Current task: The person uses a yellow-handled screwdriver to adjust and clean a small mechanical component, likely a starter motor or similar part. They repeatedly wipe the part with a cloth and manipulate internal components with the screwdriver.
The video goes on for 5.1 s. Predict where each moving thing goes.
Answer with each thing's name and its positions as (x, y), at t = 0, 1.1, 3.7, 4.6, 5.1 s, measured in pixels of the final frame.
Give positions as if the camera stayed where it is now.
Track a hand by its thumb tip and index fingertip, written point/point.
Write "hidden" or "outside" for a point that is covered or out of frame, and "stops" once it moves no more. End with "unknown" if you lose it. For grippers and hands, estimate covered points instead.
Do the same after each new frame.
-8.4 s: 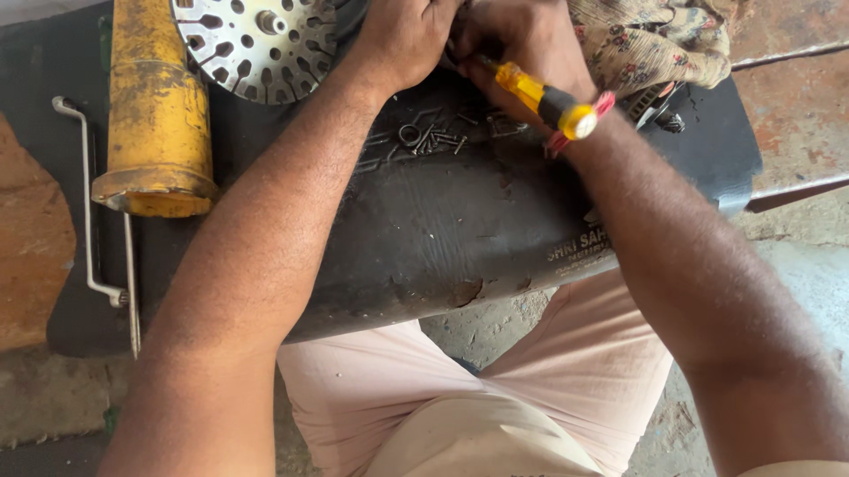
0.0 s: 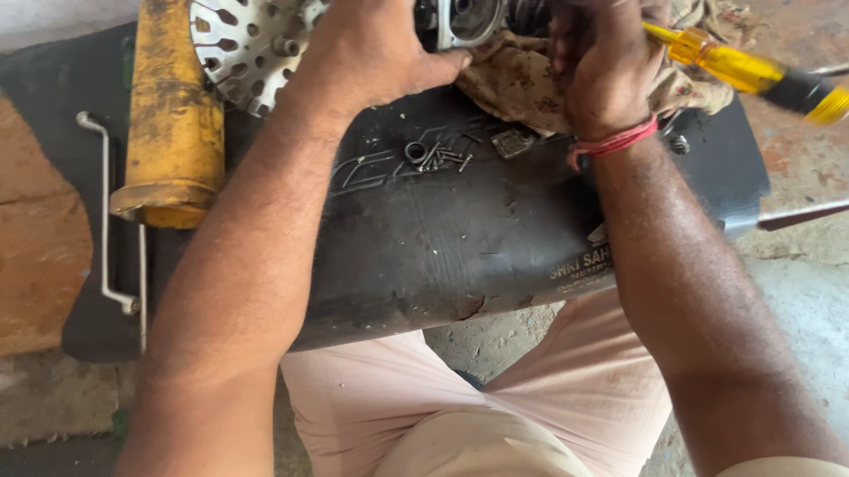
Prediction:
yellow-handled screwdriver: (696, 50) (520, 78) (612, 52) (602, 37) (605, 63)
round metal motor housing: hidden (452, 42) (474, 36) (463, 26) (458, 39)
right hand: outside/(560, 10) (474, 49)/(484, 38) outside/(508, 12) outside/(498, 32) (490, 50)/(502, 41)

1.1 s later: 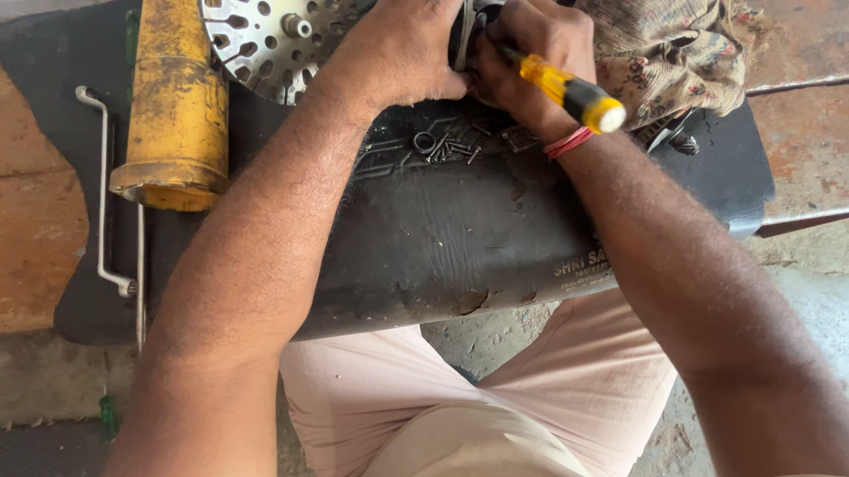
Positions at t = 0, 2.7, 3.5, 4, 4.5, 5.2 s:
yellow-handled screwdriver: (537, 73) (634, 50) (623, 34) (627, 60) (608, 70) (610, 0)
round metal motor housing: (470, 33) (495, 27) (482, 17) (476, 30) stops
left hand: (461, 89)/outside (504, 80)/outside (485, 83)/outside (481, 91)/outside unknown
right hand: (491, 42)/(502, 31) outside/(530, 5) outside/(518, 25) (511, 43)/(524, 34) (512, 54)/(513, 52) (508, 28)/(505, 35)

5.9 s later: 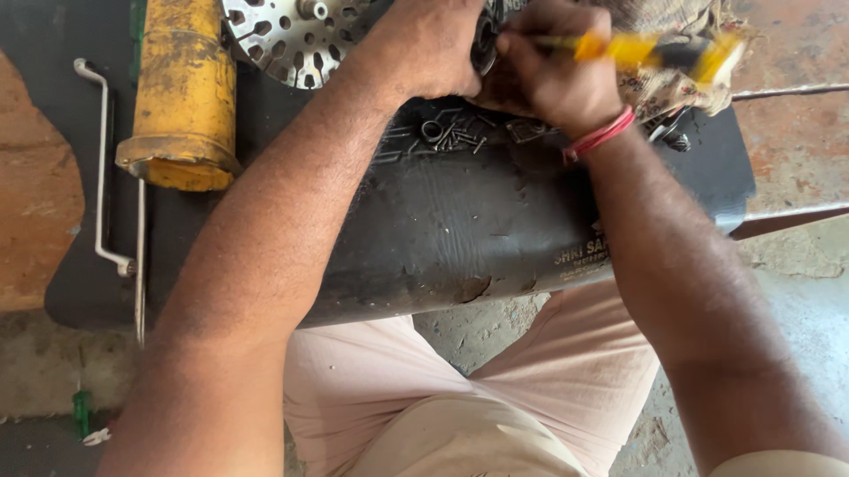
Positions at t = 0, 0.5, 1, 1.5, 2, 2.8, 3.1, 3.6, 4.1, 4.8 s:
yellow-handled screwdriver: (604, 48) (620, 18) (681, 23) (626, 62) (607, 88) (575, 75) (576, 69) (597, 57) (580, 68) (582, 66)
round metal motor housing: (484, 37) (480, 33) (476, 8) (491, 33) (479, 30) (492, 32) (486, 25) (478, 20) stops
left hand: (472, 87)/(482, 0) (475, 89)/outside (485, 73)/outside (483, 103)/outside (470, 90)/outside (470, 84)/outside (496, 75)/outside (491, 59)/outside (491, 56)/outside (485, 51)/outside
right hand: (505, 33)/(509, 42) (525, 7)/(509, 16) outside/(557, 1) (516, 47)/(528, 46) (522, 70)/(529, 55) (503, 63)/(519, 62) (506, 51)/(521, 57) (512, 47)/(525, 49) (500, 50)/(517, 50) (497, 58)/(512, 54)

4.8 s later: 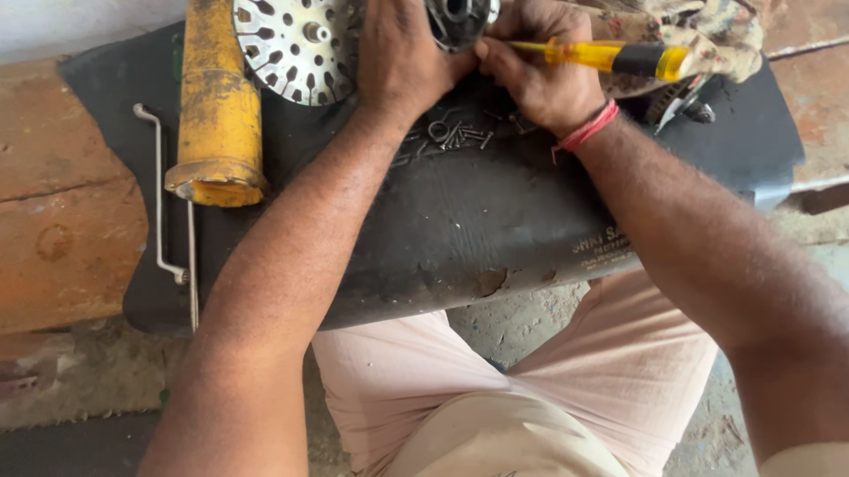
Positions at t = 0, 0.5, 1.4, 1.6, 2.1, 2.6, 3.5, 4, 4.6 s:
yellow-handled screwdriver: (564, 52) (564, 43) (560, 34) (568, 22) (564, 29) (580, 13) (571, 34) (584, 22) (588, 14)
round metal motor housing: (458, 17) (451, 21) (464, 33) (465, 35) (467, 33) (455, 27) (464, 27) (451, 24) (451, 25)
left hand: (475, 50)/outside (476, 46)/outside (480, 65)/outside (482, 66)/outside (478, 66)/outside (473, 58)/outside (464, 70)/outside (462, 65)/outside (462, 62)/outside
right hand: (479, 55)/(492, 49) (478, 40)/(485, 45) (480, 40)/(485, 51) (482, 39)/(487, 49) (486, 35)/(488, 46) (530, 14)/(516, 23) (495, 22)/(498, 35) (499, 16)/(494, 31) (504, 10)/(497, 23)

